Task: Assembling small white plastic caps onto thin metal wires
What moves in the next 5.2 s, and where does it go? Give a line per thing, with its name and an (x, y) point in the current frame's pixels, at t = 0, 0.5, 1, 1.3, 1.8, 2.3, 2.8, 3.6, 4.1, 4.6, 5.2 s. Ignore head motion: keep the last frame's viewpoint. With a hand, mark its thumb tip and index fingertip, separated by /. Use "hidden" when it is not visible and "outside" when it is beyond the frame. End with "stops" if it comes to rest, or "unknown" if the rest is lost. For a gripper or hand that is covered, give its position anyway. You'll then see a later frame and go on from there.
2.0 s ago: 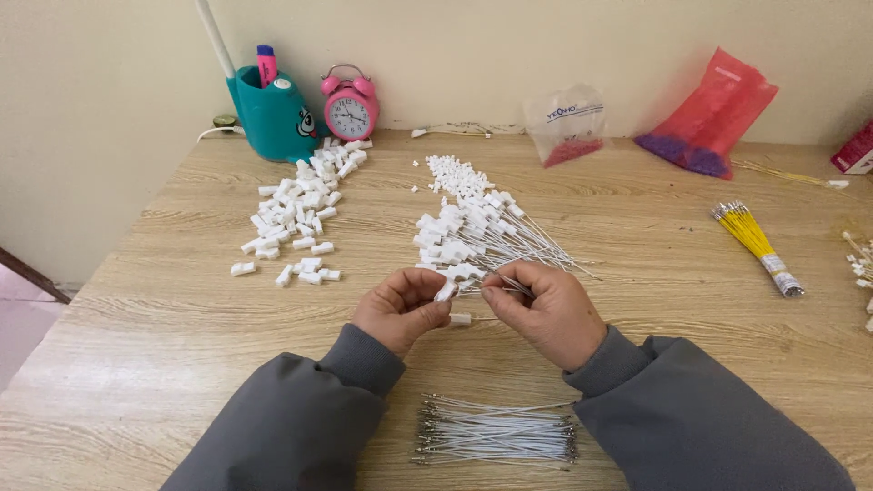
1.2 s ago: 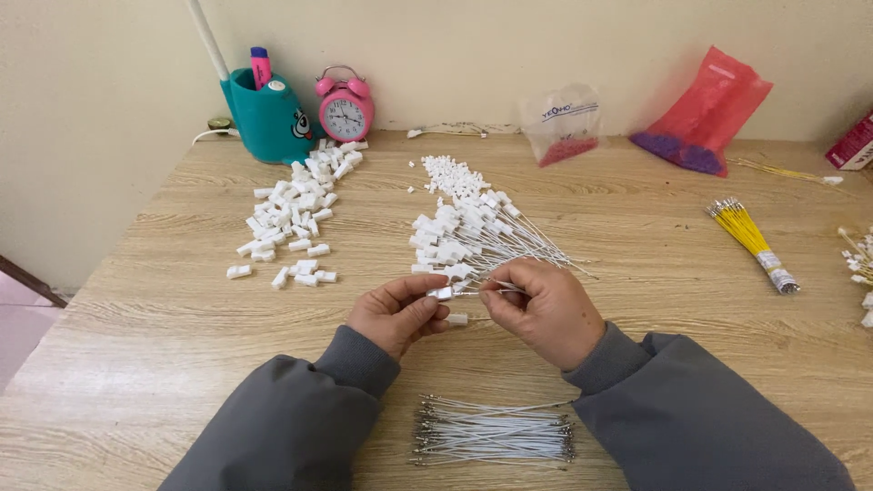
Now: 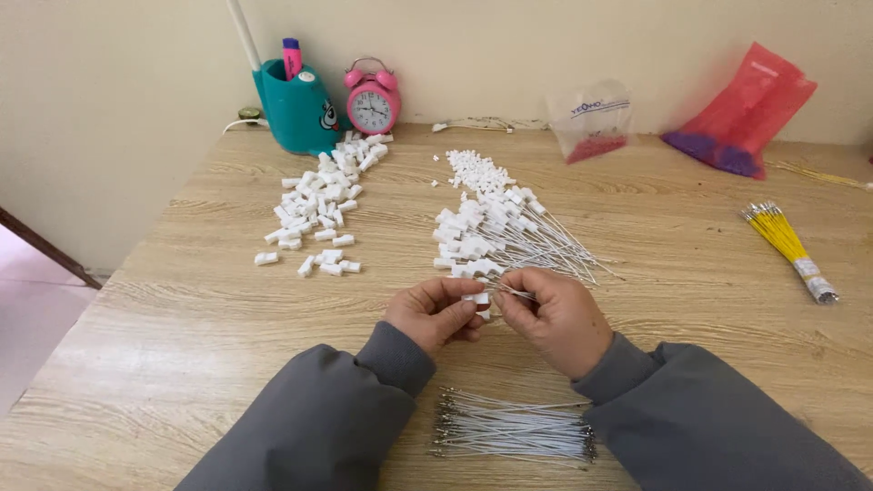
white plastic cap: (479, 297) (478, 293) (454, 291) (454, 291) hidden hidden hidden hidden hidden hidden hidden
white plastic cap: (349, 266) (349, 266) (349, 266) hidden hidden hidden hidden (473, 283) (477, 284) (481, 294) (475, 300)
small bunch of thin white wires: (516, 291) (519, 293) (512, 278) (518, 269) (509, 272) (508, 275) (515, 271) (525, 280) (523, 281) (513, 291) (520, 267)
left hand: (473, 307)/(478, 288) (471, 301)/(476, 283) (420, 274)/(430, 248) (358, 270)/(355, 261) (481, 280)/(487, 268) (474, 279)/(480, 279) (476, 284)/(482, 282) (462, 288)/(471, 271) (467, 286)/(476, 276) (469, 290)/(479, 283) (353, 278)/(356, 262)
right hand: (498, 301)/(496, 293) (500, 300)/(498, 292) (504, 281)/(495, 281) (519, 268)/(508, 267) (508, 281)/(505, 289) (506, 277)/(499, 282) (511, 266)/(506, 271) (513, 288)/(511, 279) (515, 291)/(510, 284) (501, 300)/(499, 294) (520, 268)/(512, 266)

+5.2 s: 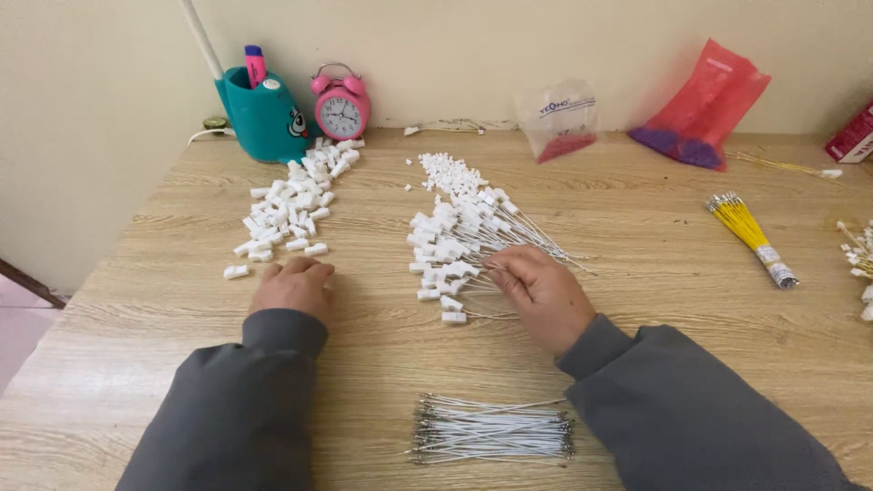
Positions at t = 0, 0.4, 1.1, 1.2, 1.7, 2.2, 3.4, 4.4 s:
white plastic cap: hidden hidden hidden hidden hidden (435, 287) (450, 295) (448, 305)
small bunch of thin white wires: (494, 267) (481, 277) (474, 294) (471, 291) (474, 283) (491, 289) (479, 294) (489, 280)
left hand: (329, 287)/(332, 270) (415, 283)/(422, 264) (448, 292)/(450, 291) (448, 292)/(450, 291) (447, 292)/(447, 290) (429, 287)/(438, 270) (444, 290)/(440, 292) (407, 278)/(410, 260)
right hand: (494, 269)/(486, 267) (481, 279)/(469, 277) (467, 301)/(460, 303) (468, 293)/(458, 291) (477, 284)/(466, 281) (474, 299)/(473, 289) (471, 301)/(468, 297) (481, 281)/(482, 280)

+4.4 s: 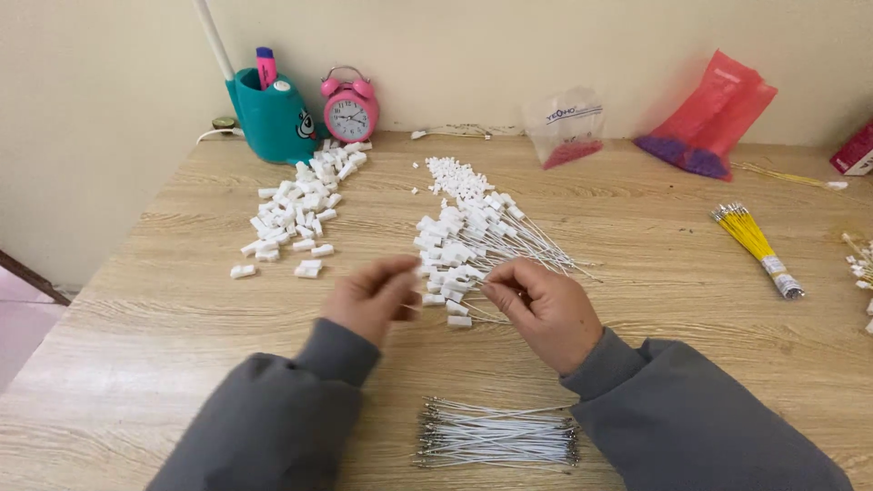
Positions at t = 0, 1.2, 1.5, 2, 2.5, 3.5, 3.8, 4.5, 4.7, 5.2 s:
white plastic cap: hidden (444, 293) (446, 295) (456, 305) (461, 304) hidden hidden hidden hidden hidden
small bunch of thin white wires: (496, 284) (499, 294) (499, 296) (494, 305) (494, 303) hidden hidden hidden hidden hidden
small bunch of thin white wires: hidden hidden hidden hidden hidden (472, 391) (475, 372) (541, 307) (556, 271) (471, 340)
large bundle of metal-tipped white wires: (496, 435) (496, 435) (496, 435) (496, 435) (496, 435) (475, 459) (495, 442) (503, 439) (506, 441) (504, 446)
left hand: (413, 280)/(416, 263) (434, 294)/(440, 284) (435, 297)/(443, 287) (445, 307)/(449, 295) (448, 303)/(450, 291) (404, 449)/(413, 429) (461, 461)/(464, 418) (455, 447)/(465, 425) (451, 449)/(465, 427) (444, 298)/(451, 277)
right hand: (488, 285)/(489, 283) (488, 293)/(484, 293) (487, 294)/(485, 298) (481, 305)/(485, 311) (476, 305)/(479, 305) (476, 402)/(486, 394) (485, 381)/(488, 388) (539, 320)/(511, 330) (553, 288)/(536, 289) (454, 354)/(475, 360)

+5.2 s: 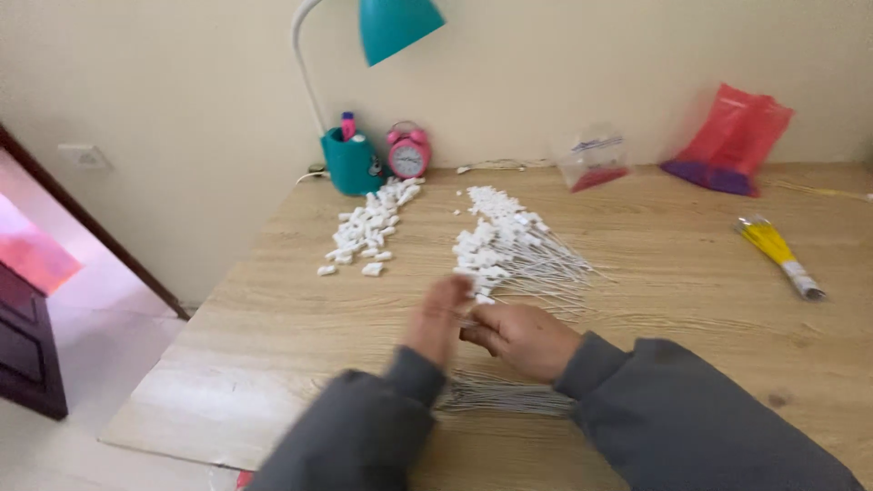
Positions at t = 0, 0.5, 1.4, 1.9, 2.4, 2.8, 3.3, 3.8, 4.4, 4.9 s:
white plastic cap: hidden hidden hidden (407, 307) (407, 307) (407, 307) (409, 309) (410, 311) (432, 313) (453, 314)
small bunch of thin white wires: (472, 319) (490, 309) (480, 311) (487, 314) (485, 309) (480, 310) (500, 309) (506, 307) (504, 300) (506, 310)
left hand: (456, 292)/(463, 278) (369, 263)/(369, 255) (458, 317)/(455, 298) (467, 312)/(470, 305) (466, 311)/(468, 316) (470, 315)/(470, 318) (454, 309)/(452, 297) (418, 321)/(410, 299) (451, 291)/(456, 288) (449, 312)/(454, 301)
right hand: (457, 327)/(476, 337) (487, 314)/(491, 322) (480, 319)/(491, 341) (482, 323)/(493, 339) (487, 304)/(488, 326) (483, 315)/(491, 337) (491, 319)/(497, 319) (495, 321)/(492, 316) (488, 306)/(485, 307) (493, 318)/(495, 321)

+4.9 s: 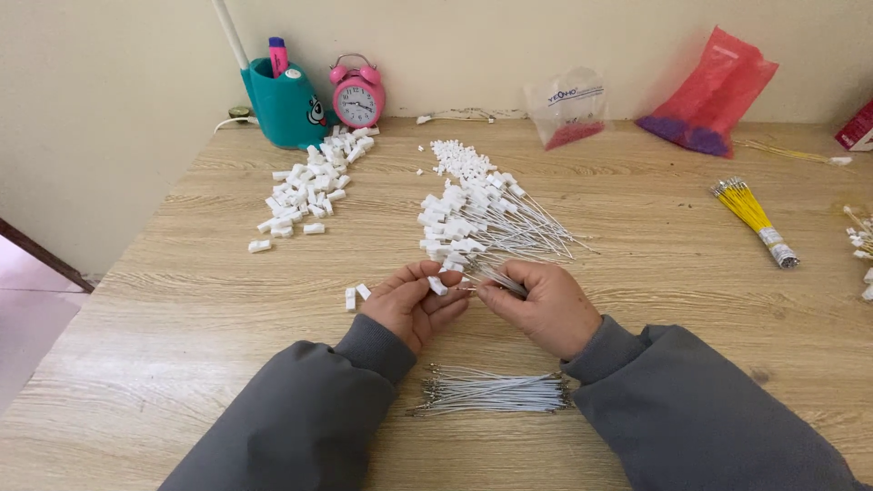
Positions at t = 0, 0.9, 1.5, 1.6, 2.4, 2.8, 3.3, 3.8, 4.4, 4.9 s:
white plastic cap: (436, 285) (450, 288) (455, 288) (457, 280) (462, 284) hidden hidden hidden hidden hidden
white plastic cap: (363, 291) (363, 291) (363, 291) (363, 291) (384, 275) hidden hidden hidden (461, 291) (446, 287)
small bunch of thin white wires: (501, 280) (489, 285) (481, 286) (487, 278) (505, 259) (492, 267) (506, 272) (500, 276) stops
left hand: (432, 281)/(437, 268) (445, 287)/(434, 282) (454, 287)/(445, 286) (448, 279)/(444, 268) (386, 282)/(385, 268) (456, 278)/(462, 269) (450, 276)/(456, 266) (454, 278)/(461, 274) (453, 285)/(469, 272) (441, 279)/(450, 270)
right hand: (486, 290)/(487, 292) (480, 297)/(482, 296) (467, 293)/(464, 293) (479, 290)/(476, 284) (499, 260)/(495, 272) (490, 273)/(490, 284) (489, 271)/(486, 267) (480, 281)/(479, 278) (479, 284)/(480, 295) (486, 289)/(488, 297)

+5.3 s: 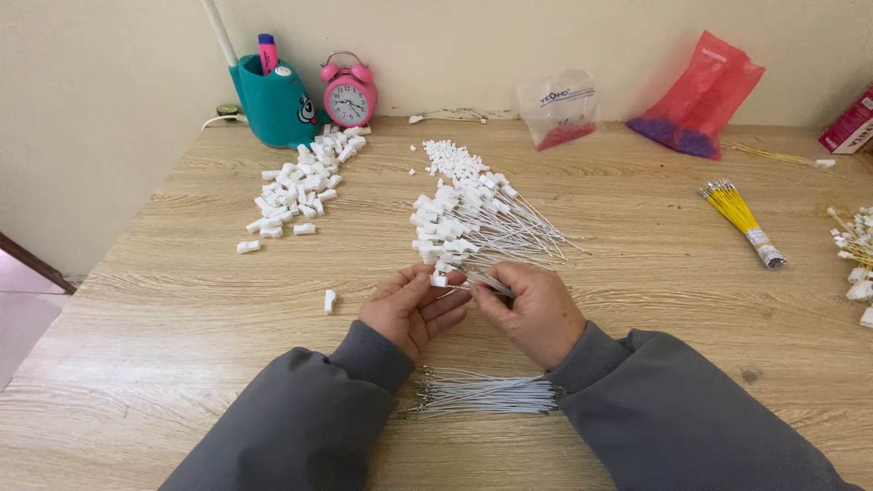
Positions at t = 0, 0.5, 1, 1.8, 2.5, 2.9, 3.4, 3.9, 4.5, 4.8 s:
white plastic cap: (439, 280) (443, 283) (448, 281) (453, 282) (456, 286) hidden hidden hidden hidden hidden
white plastic cap: (329, 301) (329, 301) (329, 301) (329, 301) hidden hidden (456, 300) (449, 276) (455, 276) (460, 279)
small bunch of thin white wires: (490, 282) (480, 286) (474, 291) (476, 279) (488, 263) (480, 281) (493, 279) (485, 284) stops
left hand: (425, 274)/(430, 271) (429, 278)/(434, 275) (434, 281)/(436, 278) (444, 282)/(441, 272) (389, 290)/(393, 267) (458, 286)/(458, 284) (454, 283)/(461, 279) (434, 274)/(441, 264) (440, 274)/(445, 269) (446, 279)/(449, 274)
right hand: (480, 295)/(483, 293) (473, 291)/(472, 289) (470, 293)/(471, 291) (473, 288)/(469, 284) (486, 273)/(486, 286) (476, 290)/(477, 299) stops

